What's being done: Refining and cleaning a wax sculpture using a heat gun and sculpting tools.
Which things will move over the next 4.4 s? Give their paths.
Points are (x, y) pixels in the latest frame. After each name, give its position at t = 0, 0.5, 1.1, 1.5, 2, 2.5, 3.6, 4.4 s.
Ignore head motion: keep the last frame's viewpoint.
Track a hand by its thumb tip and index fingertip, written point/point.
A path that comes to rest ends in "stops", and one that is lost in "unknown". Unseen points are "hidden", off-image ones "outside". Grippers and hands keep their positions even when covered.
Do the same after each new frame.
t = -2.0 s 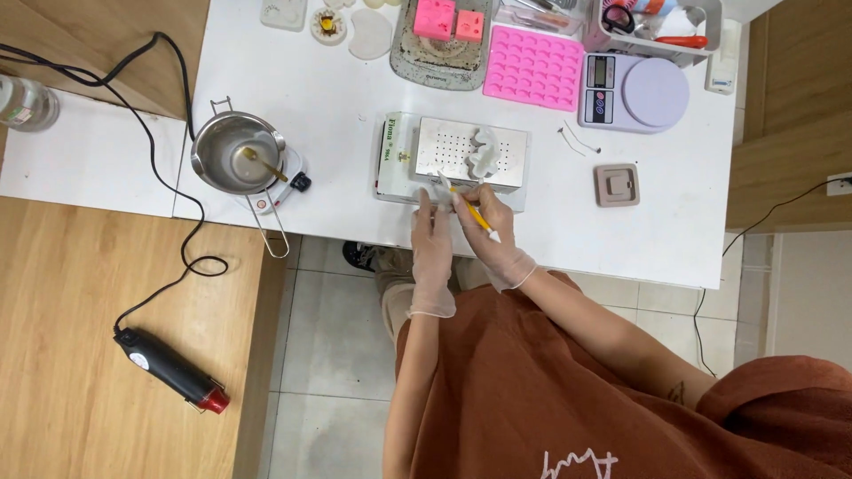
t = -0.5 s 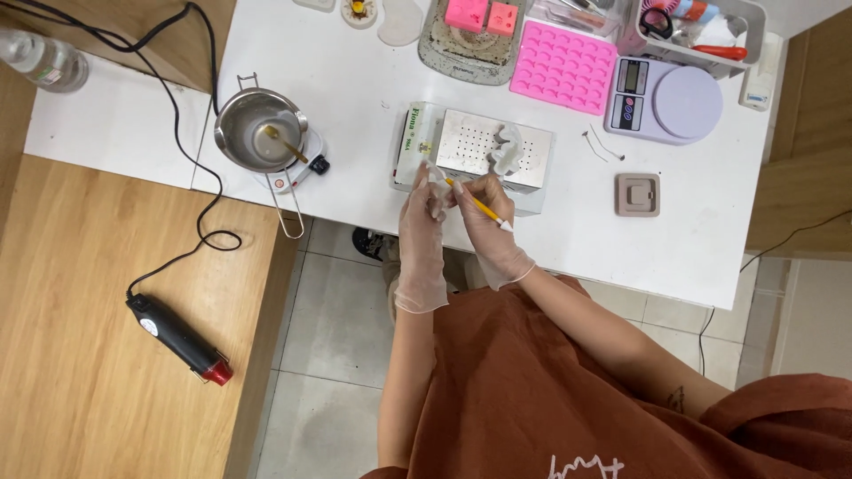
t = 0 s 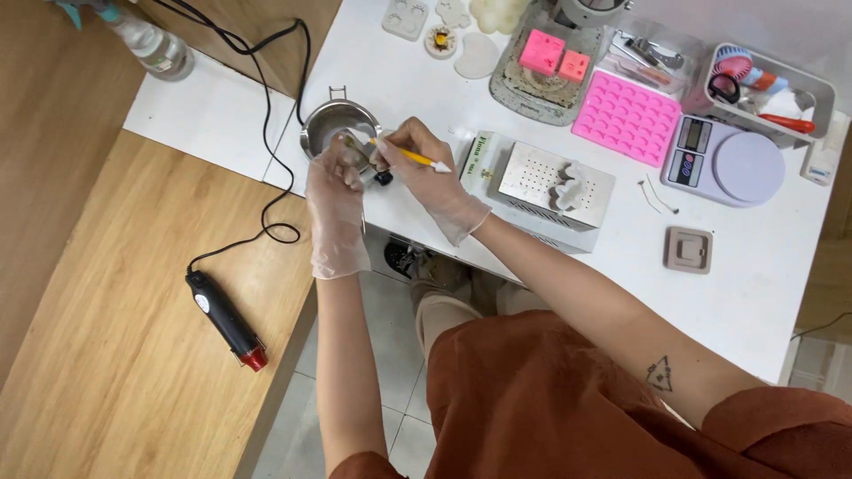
yellow sculpting tool with white tips: (405, 153) (369, 139) (507, 175) (559, 238) (537, 235) (528, 232) (369, 164) (604, 282)
left hand: (329, 150)/(342, 140) (304, 144)/(329, 134) (347, 149)/(354, 130) (515, 212)/(507, 178) (512, 215)/(499, 181) (501, 215)/(498, 181) (329, 159)/(338, 158) (505, 234)/(511, 217)
right hand: (384, 146)/(388, 149) (346, 137)/(355, 138) (480, 154)/(483, 160) (545, 218)/(544, 228) (527, 214)/(530, 224) (517, 213)/(519, 223) (349, 161)/(359, 161) (578, 271)/(579, 266)

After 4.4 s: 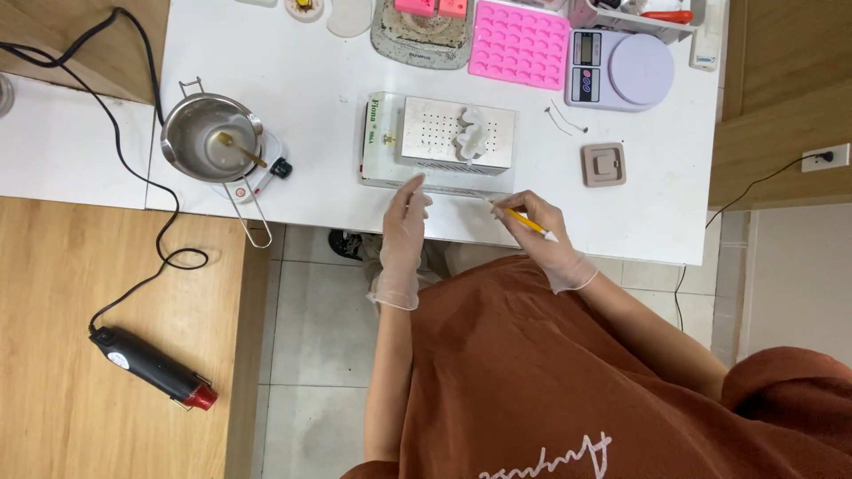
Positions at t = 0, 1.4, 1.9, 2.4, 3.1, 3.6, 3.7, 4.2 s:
yellow sculpting tool with white tips: (526, 221) (462, 193) (462, 193) (470, 190) stops
left hand: (418, 197)/(421, 176) (419, 206)/(427, 198) (422, 210)/(431, 202) stops
right hand: (499, 217)/(499, 211) (451, 189)/(457, 191) (451, 191)/(457, 191) (457, 188)/(463, 187) (457, 183)/(467, 186) (457, 180)/(468, 184) (457, 181)/(465, 180) (457, 182)/(463, 180)

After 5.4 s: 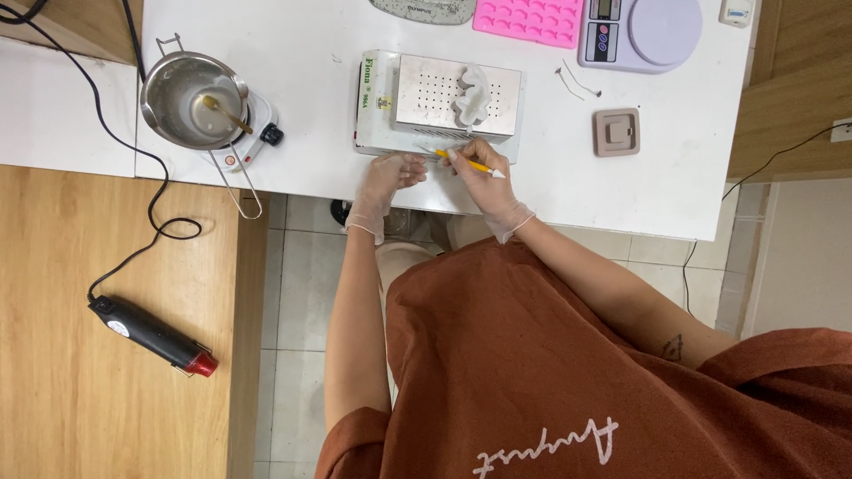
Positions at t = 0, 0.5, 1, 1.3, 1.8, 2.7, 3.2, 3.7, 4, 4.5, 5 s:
yellow sculpting tool with white tips: (465, 161) (464, 164) (459, 151) (460, 150) (457, 158) (469, 150) (462, 150) (454, 157) (377, 126) (261, 72) (257, 71)
left hand: (405, 162)/(422, 163) (397, 156)/(420, 158) (387, 134)/(420, 156) (386, 129)/(424, 158) (383, 126)/(422, 156) (385, 124)/(424, 157) (387, 123)/(425, 155) (360, 130)/(401, 157) (216, 105)/(285, 108) (184, 110)/(182, 86) (171, 89)/(179, 82)
right hand: (452, 155)/(457, 163) (448, 159)/(452, 165) (448, 145)/(453, 153) (448, 144)/(456, 155) (445, 150)/(450, 159) (461, 136)/(466, 151) (454, 133)/(460, 150) (450, 140)/(453, 154) (372, 107)/(373, 123) (246, 50)/(258, 69) (234, 56)/(253, 72)

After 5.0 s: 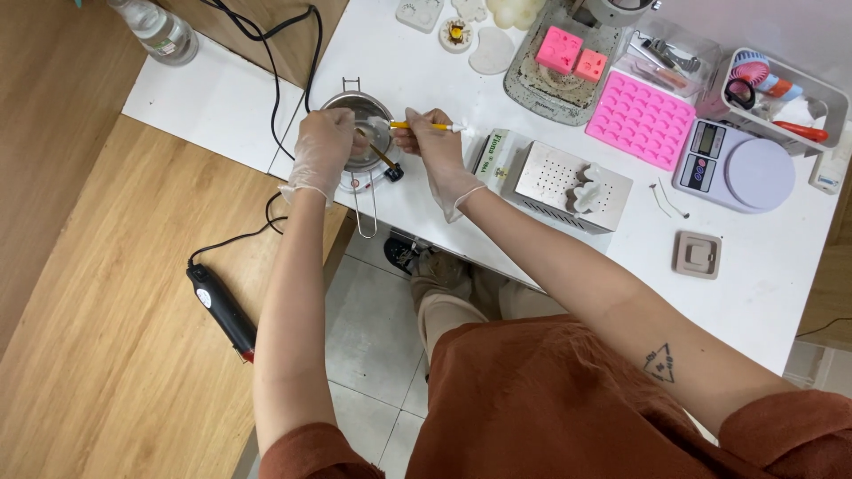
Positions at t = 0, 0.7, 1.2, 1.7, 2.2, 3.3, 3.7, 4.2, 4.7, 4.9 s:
yellow sculpting tool with white tips: (419, 125) (420, 132) (421, 149) (419, 168) (473, 218) (578, 233) (566, 225) stops
left hand: (354, 120)/(357, 116) (357, 122)/(349, 141) (359, 195)/(353, 202) (359, 198)/(385, 204) (357, 192)/(384, 204) (506, 228)/(513, 225) (517, 224)/(518, 220) (515, 227)/(515, 224) stops
right hand: (409, 110)/(415, 124) (410, 120)/(415, 132) (406, 145)/(410, 149) (408, 165)/(414, 166) (461, 212)/(465, 215) (561, 227)/(565, 230) (555, 216)/(559, 225) stops

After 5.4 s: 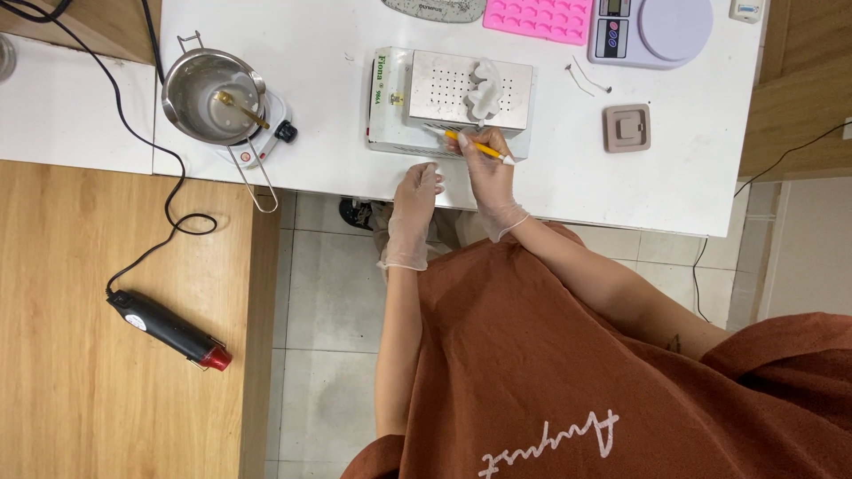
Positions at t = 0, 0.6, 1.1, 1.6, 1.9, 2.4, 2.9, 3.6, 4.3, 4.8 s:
yellow sculpting tool with white tips: (474, 144) (476, 146) (474, 155) (475, 153) (461, 153) (463, 164) (478, 171) (492, 139) stops
left hand: (430, 168)/(434, 164) (425, 168)/(432, 165) (385, 128)/(432, 162) (373, 120)/(425, 156) (373, 120)/(427, 160) (379, 123)/(432, 152) (390, 125)/(425, 163) (396, 126)/(431, 161) (403, 126)/(427, 147) (402, 124)/(426, 144)
right hand: (463, 138)/(470, 145) (465, 140)/(472, 147) (462, 148)/(467, 154) (463, 147)/(468, 154) (452, 147)/(456, 153) (453, 162)/(456, 164) (464, 173)/(465, 171) (485, 132)/(488, 137) stops

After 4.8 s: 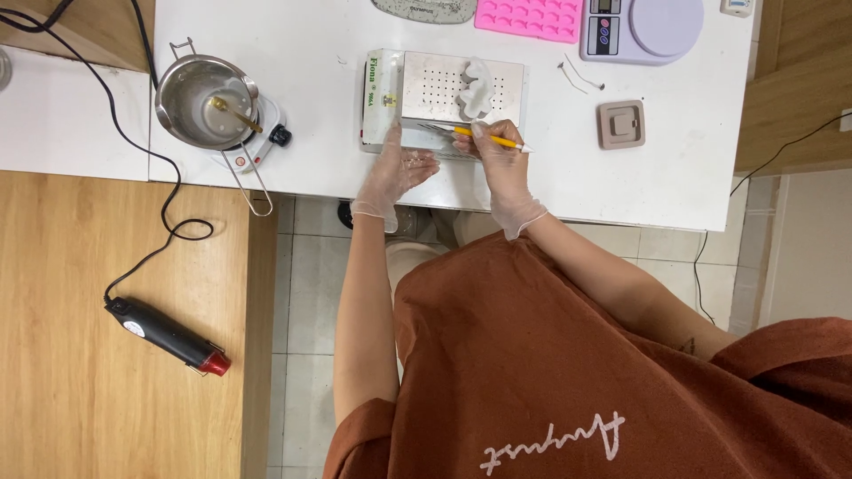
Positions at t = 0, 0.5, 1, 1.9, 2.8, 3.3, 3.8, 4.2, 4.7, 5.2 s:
yellow sculpting tool with white tips: (483, 136) (483, 136) (482, 138) (484, 138) (481, 137) (482, 142) (463, 150) (472, 148) (476, 141) (470, 138)
left hand: (394, 121)/(420, 141) (395, 120)/(426, 145) (396, 120)/(424, 144) (394, 122)/(430, 152) stops
right hand: (475, 127)/(481, 136) (478, 126)/(483, 136) (475, 127)/(482, 138) (478, 131)/(484, 141) (475, 130)/(481, 138) (474, 136)/(478, 143) (455, 144)/(459, 150) (463, 139)/(468, 147) (469, 130)/(472, 137) (462, 128)/(468, 137)

